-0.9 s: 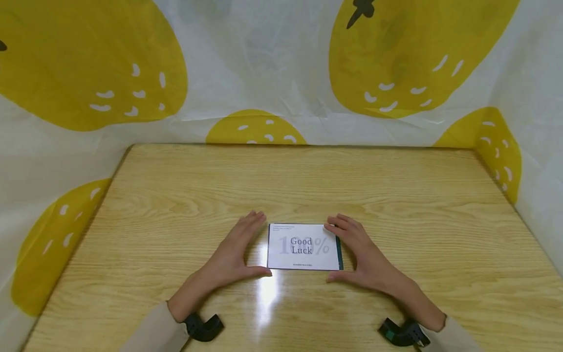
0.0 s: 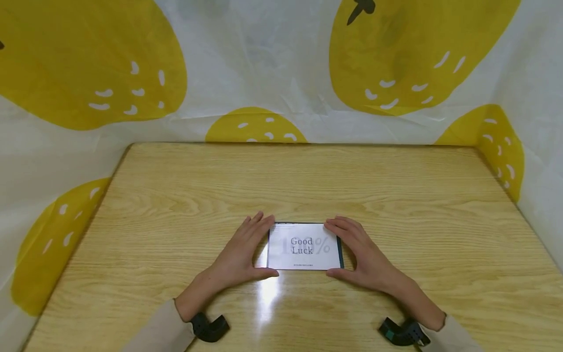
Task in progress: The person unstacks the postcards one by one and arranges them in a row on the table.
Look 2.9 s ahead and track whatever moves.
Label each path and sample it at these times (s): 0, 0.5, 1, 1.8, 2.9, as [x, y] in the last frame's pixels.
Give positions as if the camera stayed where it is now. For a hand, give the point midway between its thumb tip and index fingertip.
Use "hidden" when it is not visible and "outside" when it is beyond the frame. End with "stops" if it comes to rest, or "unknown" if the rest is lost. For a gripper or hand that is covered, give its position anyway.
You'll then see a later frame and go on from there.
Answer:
white Good Luck postcard: [304, 246] [304, 246] [304, 246] [302, 245] [262, 216]
left hand: [281, 248] [281, 249] [282, 249] [278, 246] [236, 219]
right hand: [332, 251] [333, 251] [332, 251] [332, 254] [291, 221]

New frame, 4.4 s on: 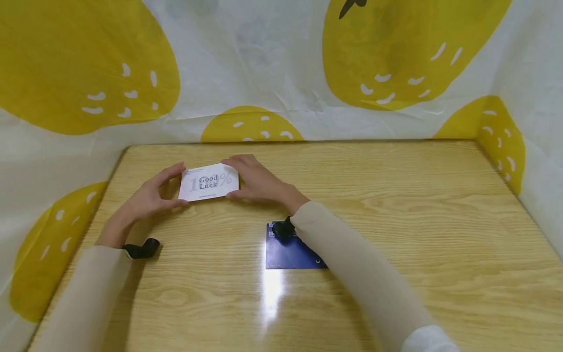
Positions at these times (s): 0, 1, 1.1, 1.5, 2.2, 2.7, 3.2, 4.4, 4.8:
left hand: [190, 185] [190, 181] [190, 181] [190, 181] [191, 180] [201, 175] [247, 198] [278, 247] [278, 247]
right hand: [229, 179] [230, 179] [231, 178] [230, 178] [230, 177] [238, 170] [271, 193] [322, 247] [324, 251]

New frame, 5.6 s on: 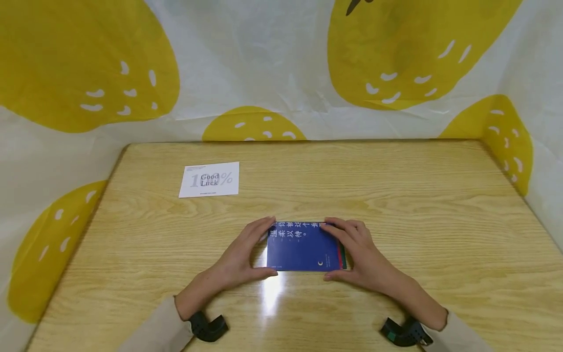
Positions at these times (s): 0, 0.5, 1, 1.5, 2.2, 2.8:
dark blue postcard: [303, 246] [303, 245] [302, 245] [302, 240] [294, 209] [282, 185]
left hand: [281, 247] [280, 246] [280, 246] [278, 241] [271, 210] [263, 185]
right hand: [328, 254] [328, 253] [328, 251] [327, 245] [321, 214] [307, 189]

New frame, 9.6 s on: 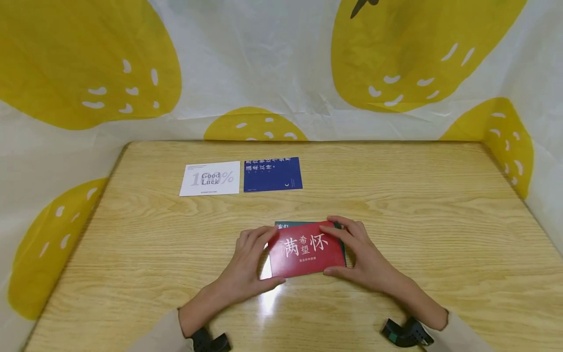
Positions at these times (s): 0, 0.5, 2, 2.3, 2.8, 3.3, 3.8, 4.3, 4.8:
red postcard: [306, 249] [306, 250] [322, 218] [328, 207] [333, 189] [337, 175] [334, 172] stops
left hand: [287, 256] [286, 256] [303, 222] [310, 209] [316, 192] [320, 180] [319, 178] [318, 177] [321, 174]
right hand: [328, 251] [329, 252] [351, 224] [357, 210] [363, 192] [365, 177] [360, 173] stops

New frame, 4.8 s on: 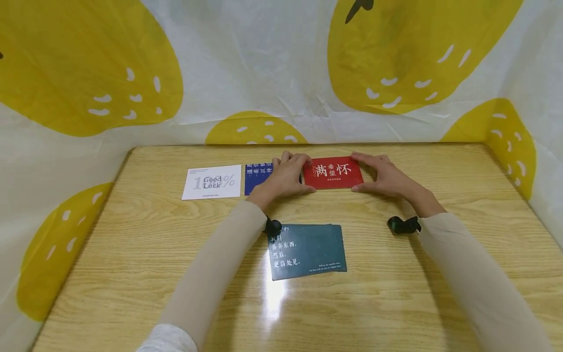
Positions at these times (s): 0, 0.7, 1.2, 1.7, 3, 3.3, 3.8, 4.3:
left hand: [320, 176] [322, 174] [322, 174] [323, 174] [299, 228] [290, 246] [287, 254] [284, 256]
right hand: [359, 172] [358, 172] [358, 174] [359, 172] [350, 222] [341, 240] [332, 249] [330, 254]

